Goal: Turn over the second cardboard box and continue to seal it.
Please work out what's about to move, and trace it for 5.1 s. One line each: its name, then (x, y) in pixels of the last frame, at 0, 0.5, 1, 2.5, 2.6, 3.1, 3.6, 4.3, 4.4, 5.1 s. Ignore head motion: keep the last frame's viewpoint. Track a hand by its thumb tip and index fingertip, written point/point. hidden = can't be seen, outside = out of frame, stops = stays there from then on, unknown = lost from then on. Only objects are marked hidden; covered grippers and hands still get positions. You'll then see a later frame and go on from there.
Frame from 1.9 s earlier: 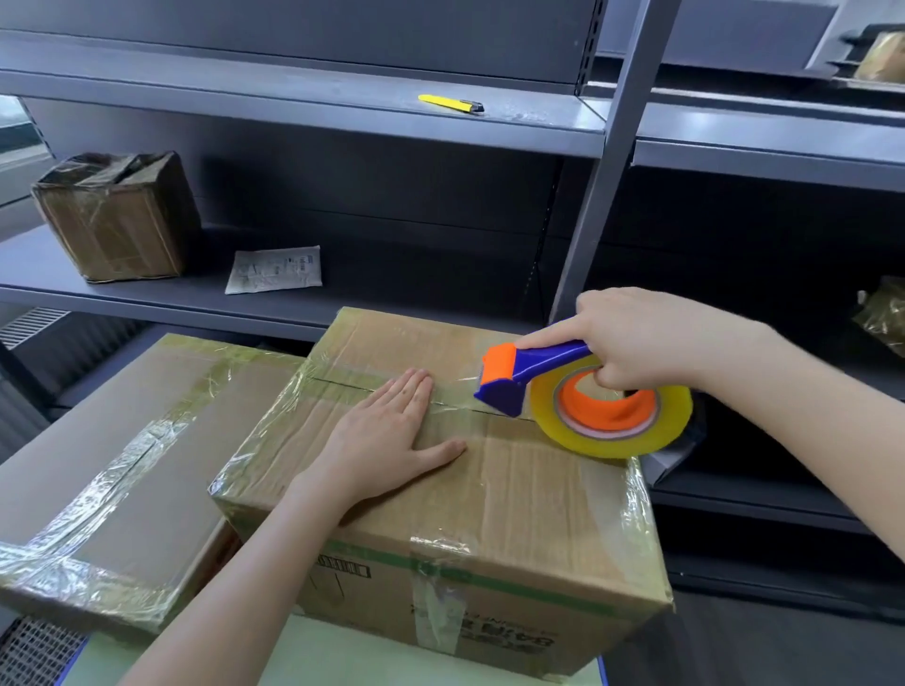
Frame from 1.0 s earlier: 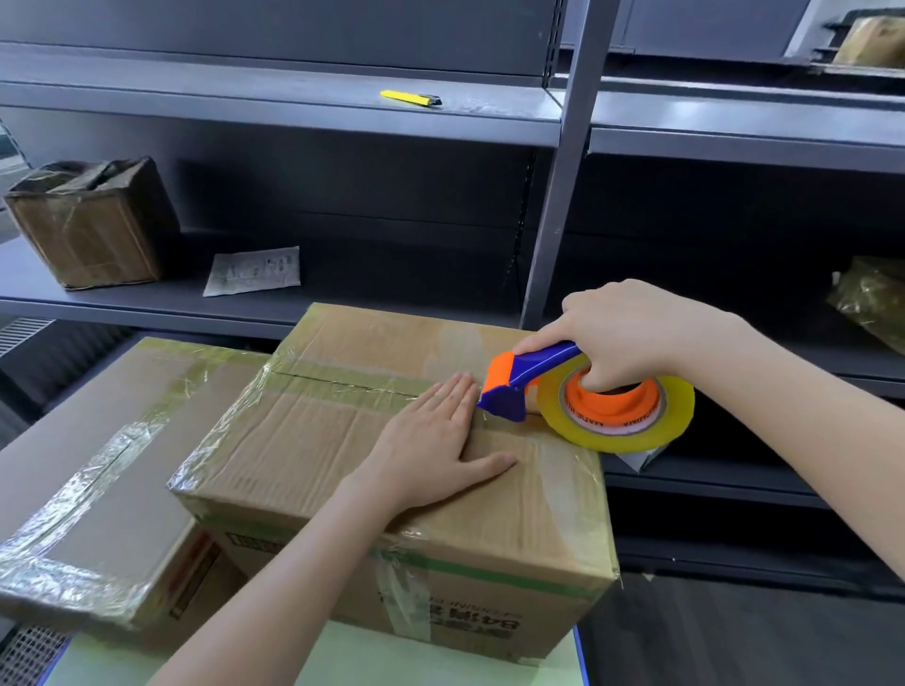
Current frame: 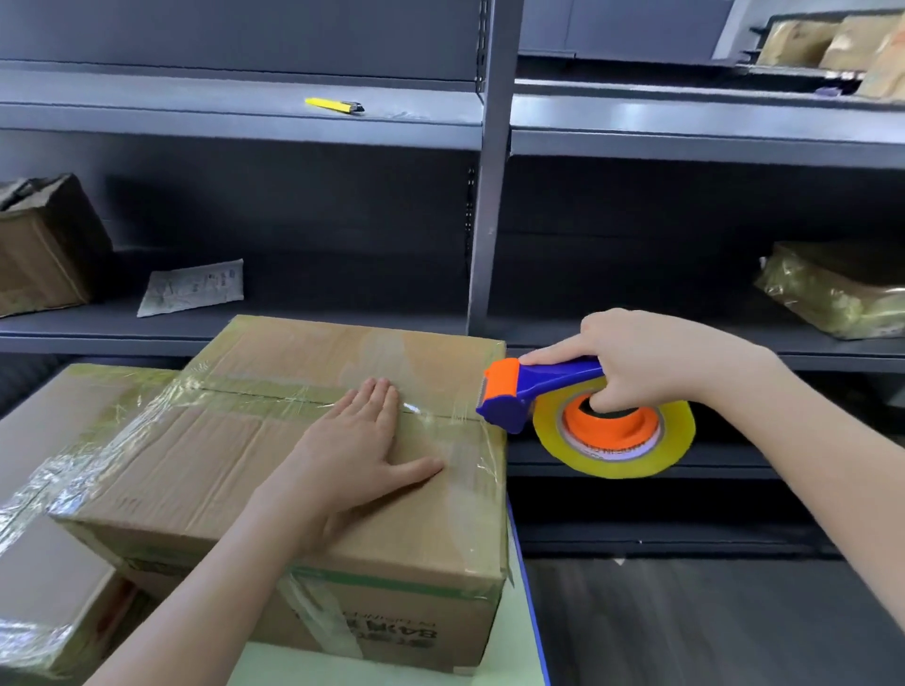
orange and blue tape dispenser with yellow roll: (585, 413) (578, 428) (633, 449) (618, 445) (614, 427) (386, 319) (311, 356) (282, 377) stops
tall printed cardboard box with green stripe: (311, 488) (311, 488) (311, 488) (311, 488) (311, 488) (311, 488) (311, 488) (334, 494) (350, 497) (374, 502)
left hand: (449, 461)/(407, 368) (508, 477)/(462, 376) (507, 476)/(483, 378) (527, 471)/(528, 442) (522, 452)/(524, 421) (281, 404)/(290, 372) (215, 425)/(222, 374) (222, 429)/(218, 377) (234, 447)/(222, 394) (220, 428)/(273, 385)
right hand: (569, 391)/(498, 349) (565, 402)/(505, 348) (624, 428)/(556, 379) (611, 415)/(558, 365) (606, 396)/(563, 342) (383, 335)/(389, 290) (330, 405)/(305, 343) (251, 479)/(292, 395) (296, 469)/(320, 394) (260, 495)/(321, 427)

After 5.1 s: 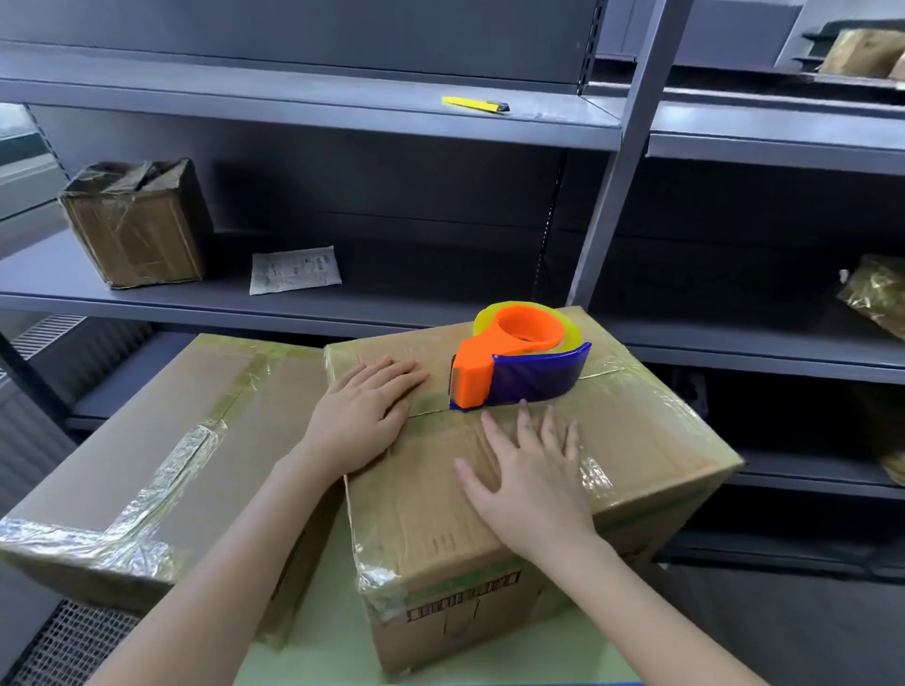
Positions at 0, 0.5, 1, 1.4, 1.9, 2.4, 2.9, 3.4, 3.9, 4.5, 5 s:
orange and blue tape dispenser with yellow roll: (519, 354) (519, 354) (519, 354) (532, 333) (539, 333) (653, 361) (604, 362) (630, 451) (549, 599) (572, 537) (575, 551)
tall printed cardboard box with green stripe: (516, 474) (490, 474) (540, 469) stops
left hand: (408, 393)/(429, 361) (512, 524)/(467, 413) (605, 547)/(506, 474) (537, 384)/(510, 360) (520, 374)/(529, 365) (559, 342)/(569, 362) (490, 338)/(499, 346) (483, 400)/(491, 398) (416, 412)/(404, 436) (380, 445)/(361, 472) (388, 452)/(369, 481)
right hand: (456, 454)/(483, 401) (549, 416)/(525, 386) (549, 402)/(546, 374) (570, 357)/(535, 303) (558, 366)/(535, 334) (630, 314)/(606, 313) (558, 391)/(537, 284) (569, 408)/(517, 310) (532, 471)/(459, 364) (565, 441)/(467, 400) (569, 457)/(471, 413)

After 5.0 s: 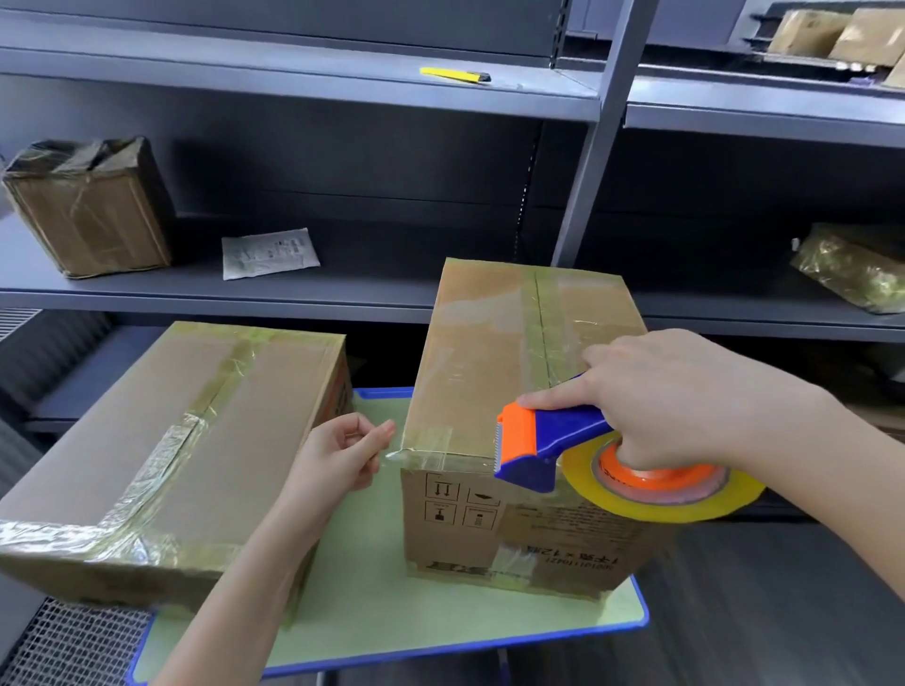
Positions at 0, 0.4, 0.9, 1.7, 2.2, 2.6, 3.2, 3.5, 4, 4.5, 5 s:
orange and blue tape dispenser with yellow roll: (628, 460) (629, 458) (625, 454) (553, 437) (675, 463) (720, 462) (704, 463) (717, 471) (805, 496) (800, 490) (833, 503)
tall printed cardboard box with green stripe: (537, 429) (537, 429) (537, 429) (499, 427) (528, 437) (574, 448) (537, 434) (525, 424) stops
left hand: (394, 422)/(378, 451) (407, 428)/(396, 468) (405, 444)/(421, 410) (418, 448)/(414, 411) (426, 460)/(427, 409) (471, 471)/(436, 416) (575, 465)/(537, 437) (573, 476)/(537, 433) (573, 479)/(536, 427) (649, 465)/(603, 431) (647, 458)/(598, 429)
right hand: (575, 409)/(482, 373) (578, 408)/(485, 374) (581, 411)/(488, 373) (531, 397)/(449, 359) (659, 430)/(561, 369) (695, 428)/(601, 370) (688, 427)/(588, 380) (713, 438)/(613, 382) (798, 466)/(698, 409) (777, 458)/(704, 396) (821, 479)/(738, 411)

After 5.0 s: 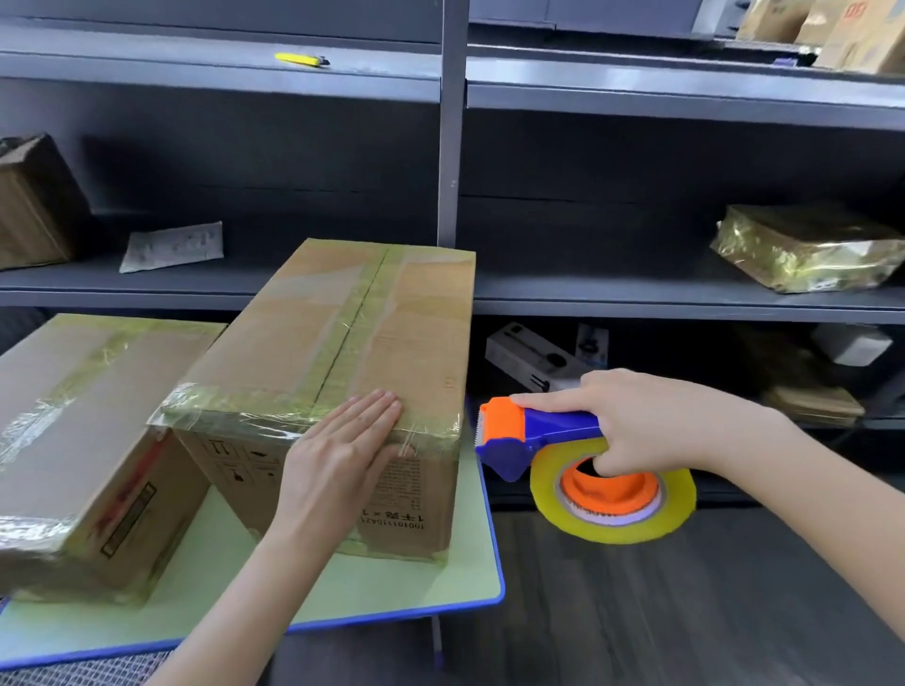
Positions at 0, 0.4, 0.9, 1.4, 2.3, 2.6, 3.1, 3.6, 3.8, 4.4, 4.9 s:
orange and blue tape dispenser with yellow roll: (585, 468) (594, 477) (610, 502) (580, 486) (359, 303) (336, 322) (334, 340) stops
left hand: (405, 428)/(393, 403) (403, 438)/(394, 401) (407, 439)/(395, 405) (463, 477)/(460, 425) (223, 413)/(245, 385) (163, 414)/(164, 403) (165, 399)/(173, 438) (160, 410)/(157, 436) (160, 406)/(152, 431) (167, 412)/(158, 421) (254, 421)/(270, 395)
right hand: (578, 445)/(493, 380) (580, 448)/(493, 396) (574, 464)/(497, 459) (574, 449)/(497, 415) (331, 332)/(324, 264) (310, 353)/(288, 291) (234, 382)/(210, 354) (181, 422)/(181, 370) (196, 429)/(189, 383) (245, 432)/(219, 393) (299, 436)/(284, 393)

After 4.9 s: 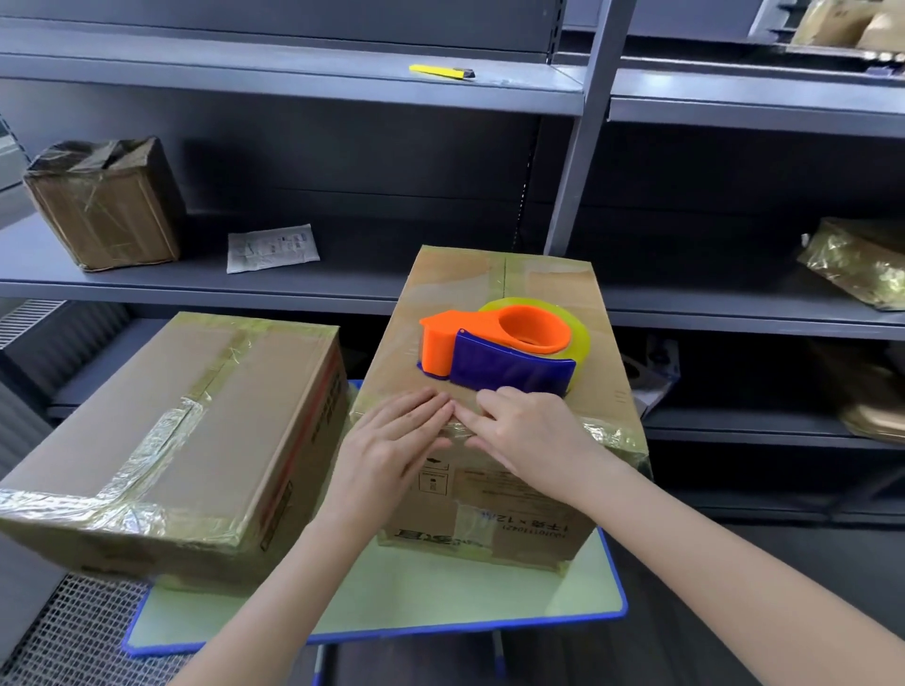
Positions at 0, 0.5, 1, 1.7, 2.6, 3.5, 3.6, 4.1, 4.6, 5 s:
tall printed cardboard box with green stripe: (495, 410) (495, 410) (495, 410) (495, 410) (495, 410) (495, 410) (495, 410) (507, 419) (502, 422) (502, 441)
left hand: (446, 429)/(449, 404) (519, 448)/(514, 416) (589, 450)/(584, 422) (639, 452)/(629, 421) (641, 446)/(627, 424) (600, 461)/(625, 423) (598, 454)/(606, 420) (412, 384)/(403, 367) (413, 428)/(397, 409) (467, 472)/(462, 486)
right hand: (470, 443)/(458, 401) (529, 460)/(527, 405) (607, 430)/(583, 421) (641, 448)/(614, 421) (628, 446)/(626, 430) (632, 431)/(631, 436) (614, 432)/(623, 425) (487, 452)/(464, 412) (493, 444)/(462, 427) (530, 452)/(525, 443)

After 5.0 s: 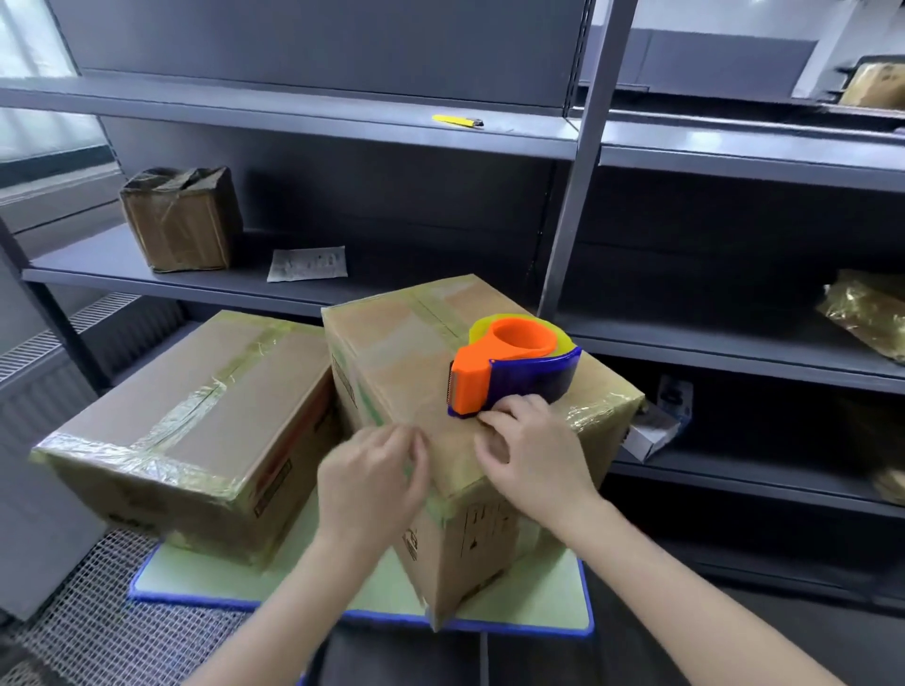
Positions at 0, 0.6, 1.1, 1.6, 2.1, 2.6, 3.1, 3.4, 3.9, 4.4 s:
orange and blue tape dispenser with yellow roll: (512, 364) (512, 364) (512, 364) (512, 364) (512, 364) (512, 364) (512, 364) (512, 364) (512, 364) (454, 298)
tall printed cardboard box with green stripe: (467, 431) (460, 430) (468, 462) (472, 456) (458, 452) (452, 453) (453, 453) (449, 454) (456, 439) (461, 442)
left hand: (419, 441)/(417, 458) (427, 400)/(419, 379) (454, 402)/(444, 392) (396, 377)/(391, 351) (373, 398)/(373, 388) (379, 404)/(398, 385) (475, 499)/(444, 416) (482, 523)/(472, 430) (538, 470)/(484, 429) (458, 317)/(437, 292)
right hand: (477, 432)/(482, 431) (463, 474)/(500, 434) (533, 473)/(567, 405) (514, 447)/(559, 437) (537, 394)/(557, 370) (505, 402)/(527, 370) (557, 384)/(549, 358) (545, 392)/(547, 368) (505, 373)/(513, 347) (509, 370)/(507, 364)

